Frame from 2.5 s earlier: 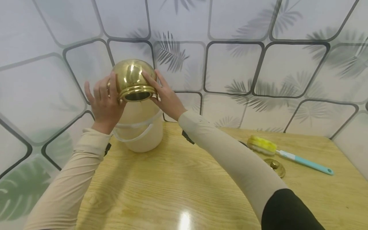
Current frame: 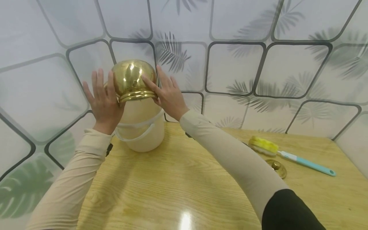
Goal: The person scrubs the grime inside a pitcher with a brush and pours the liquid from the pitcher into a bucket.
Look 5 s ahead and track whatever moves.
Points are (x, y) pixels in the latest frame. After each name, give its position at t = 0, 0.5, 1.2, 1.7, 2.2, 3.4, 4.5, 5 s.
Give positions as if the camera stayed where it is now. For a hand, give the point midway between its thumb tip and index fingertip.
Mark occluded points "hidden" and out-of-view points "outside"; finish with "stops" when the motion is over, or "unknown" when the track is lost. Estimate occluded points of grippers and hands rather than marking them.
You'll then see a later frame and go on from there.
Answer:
gold metal teapot: (134, 80) (134, 80) (133, 79) (132, 81) (131, 82) (127, 79) (138, 97) (148, 94)
left hand: (118, 80) (118, 80) (115, 78) (114, 80) (112, 81) (105, 78) (125, 99) (139, 98)
right hand: (149, 87) (150, 88) (150, 87) (149, 87) (149, 87) (150, 80) (150, 92) (161, 89)

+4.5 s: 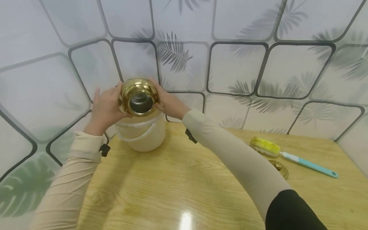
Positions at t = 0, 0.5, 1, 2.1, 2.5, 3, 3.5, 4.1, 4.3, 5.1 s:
gold metal teapot: (140, 97) (150, 94) (182, 114) (199, 140) stops
left hand: (127, 99) (140, 98) (171, 117) (191, 141) (190, 140) (188, 136) stops
right hand: (152, 92) (163, 89) (195, 108) (210, 132) (209, 132) (209, 131) (208, 131) (232, 136) (240, 147) (243, 158)

